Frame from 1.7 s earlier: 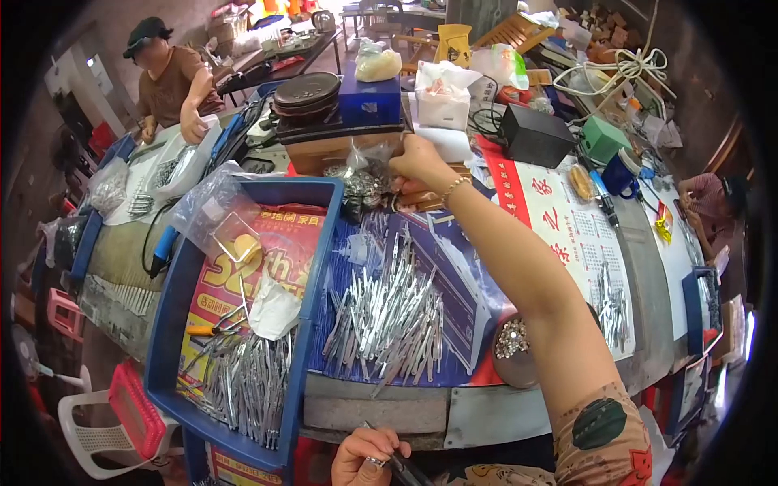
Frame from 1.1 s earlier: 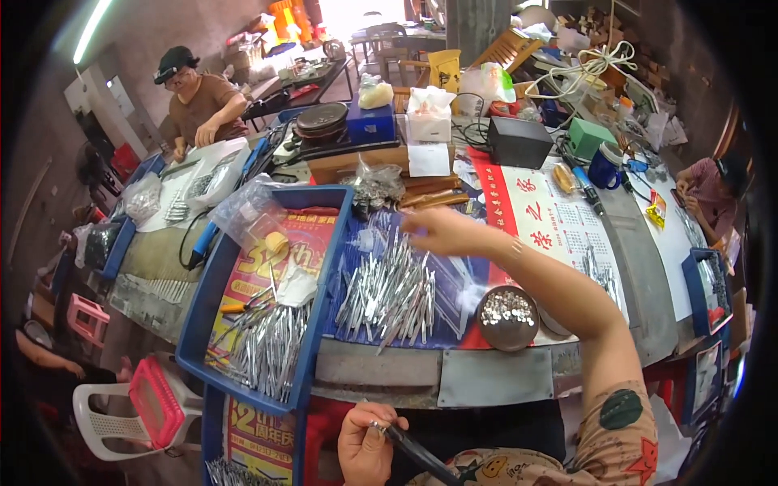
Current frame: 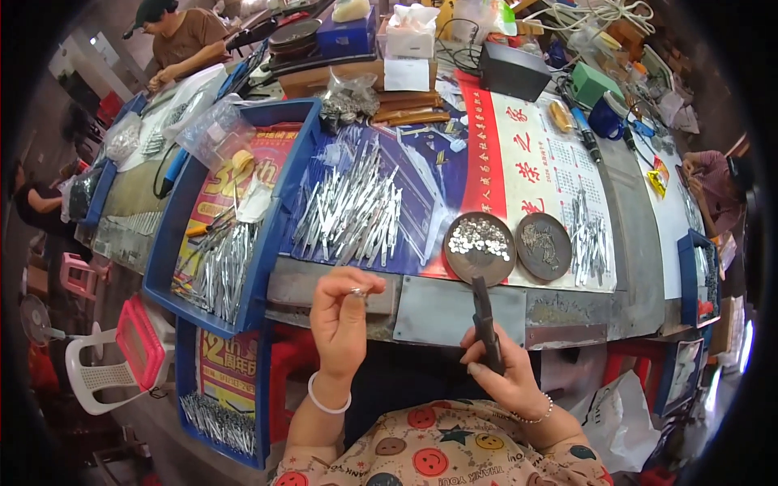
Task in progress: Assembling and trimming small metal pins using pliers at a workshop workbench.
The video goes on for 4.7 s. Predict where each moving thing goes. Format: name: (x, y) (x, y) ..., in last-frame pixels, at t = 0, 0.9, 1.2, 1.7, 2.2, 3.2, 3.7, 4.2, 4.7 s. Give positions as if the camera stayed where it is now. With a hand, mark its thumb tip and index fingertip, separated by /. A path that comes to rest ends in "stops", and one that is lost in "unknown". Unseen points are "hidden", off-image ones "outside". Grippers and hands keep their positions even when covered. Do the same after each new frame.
dark-handled pliers: (486, 326) (425, 300) (458, 338) (456, 385) (451, 381) (451, 382) (447, 385) (451, 396) (427, 397)
thin metal strip with pin: (360, 294) (372, 293) (382, 314) (410, 363) (408, 363) (411, 362) (410, 364) (391, 357) hidden
left hand: (358, 296)/(360, 292) (385, 299)/(387, 294) (376, 317)/(381, 314) (402, 361)/(408, 364) (403, 361)/(407, 365) (406, 360)/(409, 364) (406, 364)/(406, 369) (382, 366)/(382, 370) (205, 417)/(207, 416)
right hand: (470, 373)/(471, 361) (460, 342)/(457, 317) (465, 378)/(476, 353) (471, 417)/(473, 389) (472, 413)/(477, 390) (467, 416)/(473, 391) (470, 413)/(474, 394) (467, 436)/(448, 418) (443, 425)/(436, 413)

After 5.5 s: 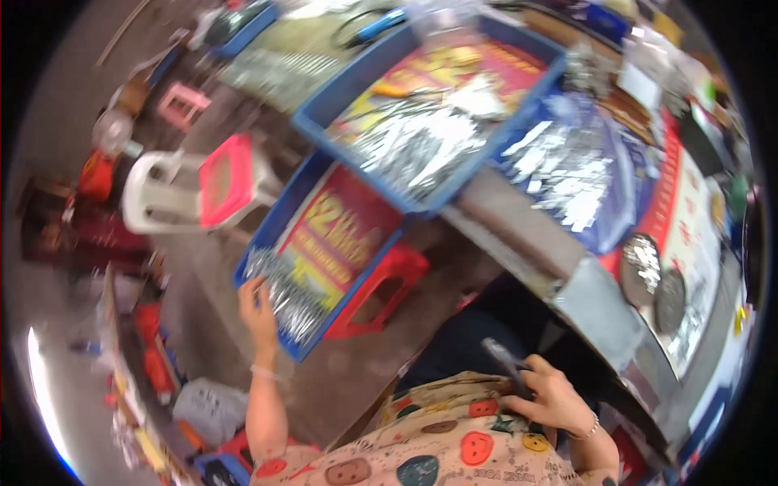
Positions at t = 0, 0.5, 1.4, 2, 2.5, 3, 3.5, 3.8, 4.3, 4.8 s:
dark-handled pliers: (511, 368) (522, 375) (546, 377) (538, 370) (561, 366) (608, 366) (601, 359) (601, 357) (607, 355) (601, 335)
thin metal strip with pin: hidden hidden hidden hidden hidden hidden hidden hidden (599, 193) (591, 262)
left hand: (263, 288)/(262, 282) (474, 311)/(494, 307) unknown
right hand: (507, 404)/(523, 391) (515, 408)/(519, 395) (533, 409)/(530, 396) (520, 405)/(519, 395) (546, 399)/(544, 387) (571, 399)/(571, 386) (570, 394)/(572, 380) (566, 393)/(569, 379) (552, 400)/(559, 385) (560, 385)/(569, 368)

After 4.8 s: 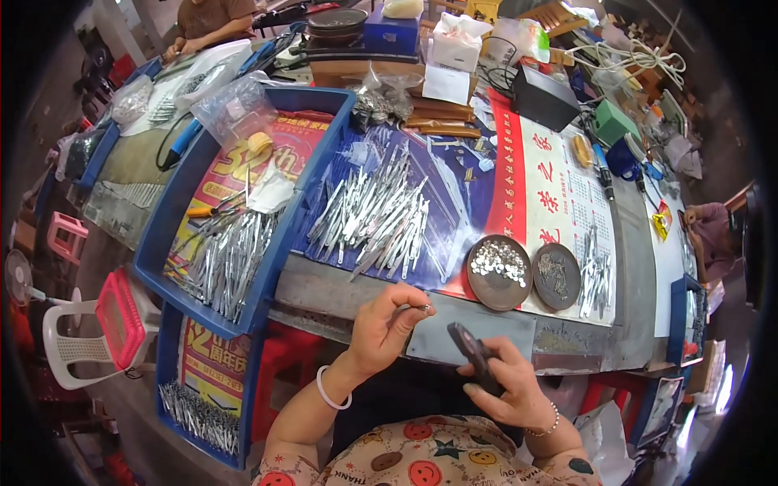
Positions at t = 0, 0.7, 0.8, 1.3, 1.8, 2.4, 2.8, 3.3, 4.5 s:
dark-handled pliers: (477, 358) (508, 350) (463, 328) (473, 367) (462, 376) (461, 384) (456, 375) (453, 379) (438, 402)
thin metal strip with pin: (421, 309) (428, 321) (408, 309) (409, 331) (425, 354) (424, 350) (420, 349) (420, 353) (175, 390)
left hand: (423, 313)/(423, 304) (425, 319)/(426, 312) (423, 319)/(424, 313) (401, 327)/(410, 332) (420, 353)/(424, 357) (420, 348)/(419, 351) (418, 350)/(417, 354) (415, 351)/(414, 355) (176, 401)/(176, 393)
right hand: (454, 419)/(456, 401) (468, 394)/(477, 370) (468, 393)/(477, 370) (475, 412)/(485, 391) (477, 414)/(489, 393) (479, 440)/(473, 412) (472, 413)/(482, 390) (467, 412)/(474, 392) (447, 431)/(449, 417)

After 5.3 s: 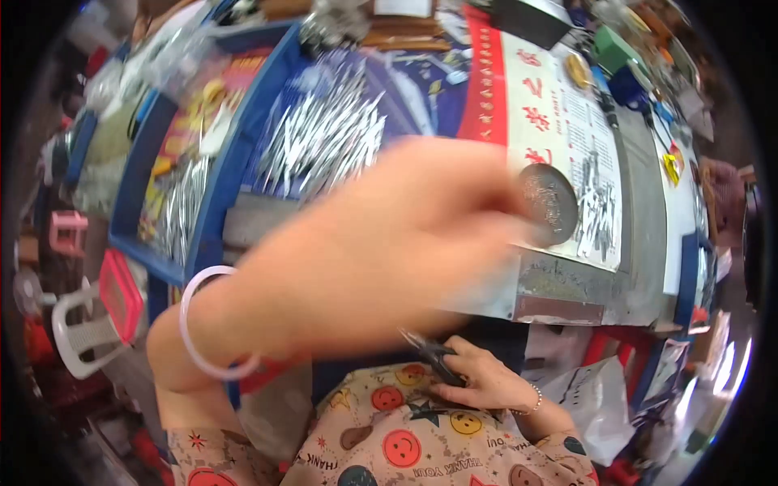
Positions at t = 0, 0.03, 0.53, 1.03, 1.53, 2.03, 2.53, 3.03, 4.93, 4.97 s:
dark-handled pliers: (438, 358) (438, 353) (432, 348) (427, 349) (441, 330) (447, 272) (466, 280) (442, 309) (430, 318) (430, 319)
thin metal strip with pin: hidden hidden hidden (406, 135) (348, 207) (375, 234) (369, 244) (362, 260) (384, 287) (384, 288)
left hand: (475, 281)/(481, 259) (449, 215)/(454, 203) (380, 157)/(373, 148) (400, 137)/(394, 135) (341, 213)/(346, 204) (373, 239)/(376, 231) (370, 248)/(371, 236) (347, 262)/(358, 257) (377, 290)/(378, 295) (377, 290)/(378, 295)
right hand: (441, 390)/(449, 374) (442, 388)/(451, 372) (439, 383)/(445, 371) (435, 386)/(442, 371) (436, 372)/(434, 350) (434, 322)/(453, 298) (422, 306)/(446, 279) (445, 353)/(467, 331) (447, 358)/(462, 343) (448, 358)/(463, 344)

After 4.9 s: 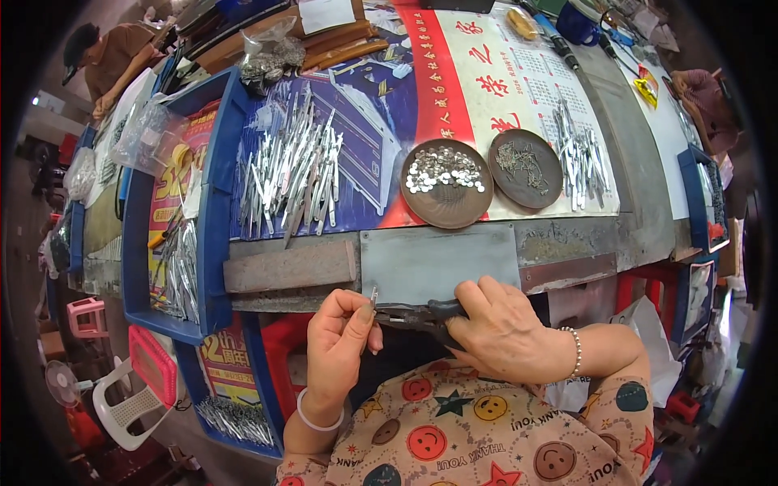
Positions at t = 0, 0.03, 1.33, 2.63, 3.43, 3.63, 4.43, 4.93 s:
dark-handled pliers: (429, 317) (429, 318) (413, 351) (439, 346) (420, 359) (424, 357) (352, 267) (403, 295)
thin metal strip with pin: hidden hidden hidden hidden (321, 231) (322, 236) (302, 266) (313, 279)
left hand: (366, 307)/(369, 311) (366, 308)/(369, 312) (225, 426)/(223, 424) (310, 162)/(299, 164) (325, 240)/(314, 228) (320, 248)/(321, 236) (322, 268)/(320, 260) (307, 288)/(314, 278)
right hand: (457, 350)/(467, 331) (458, 349)/(467, 332) (431, 381)/(441, 362) (454, 377)/(460, 358) (433, 392)/(437, 374) (429, 392)/(429, 375) (388, 310)/(391, 283) (419, 346)/(438, 317)

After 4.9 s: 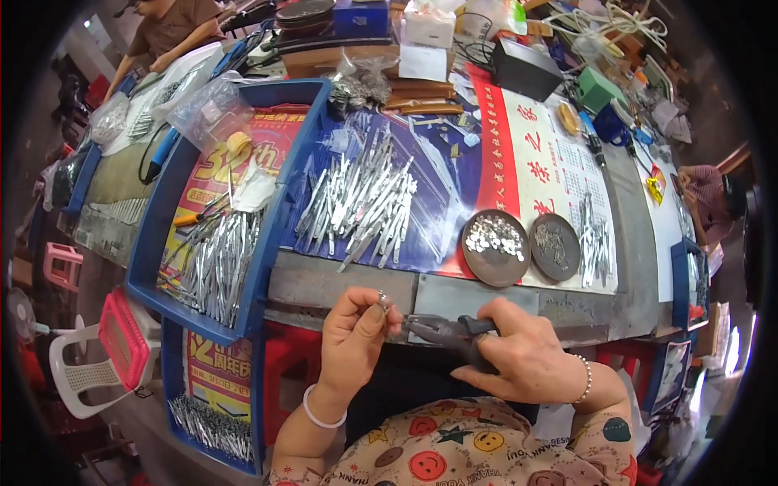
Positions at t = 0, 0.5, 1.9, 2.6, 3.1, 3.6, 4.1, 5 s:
dark-handled pliers: (458, 332) (457, 366) (457, 365) (446, 377) (448, 380) (430, 393) (450, 394) (453, 384)
thin metal strip with pin: (383, 305) (411, 355) (414, 356) (404, 354) hidden hidden hidden hidden
left hand: (376, 311)/(382, 304) (406, 352)/(412, 353) (411, 348)/(411, 351) (401, 349)/(402, 351) (196, 412)/(197, 411) (183, 422)/(170, 408) unknown
right hand: (466, 377)/(484, 353) (479, 405)/(492, 382) (474, 400)/(486, 380) (470, 422)/(471, 404) (469, 408)/(467, 395) (446, 423)/(455, 408) (460, 426)/(464, 413) (468, 413)/(467, 401)

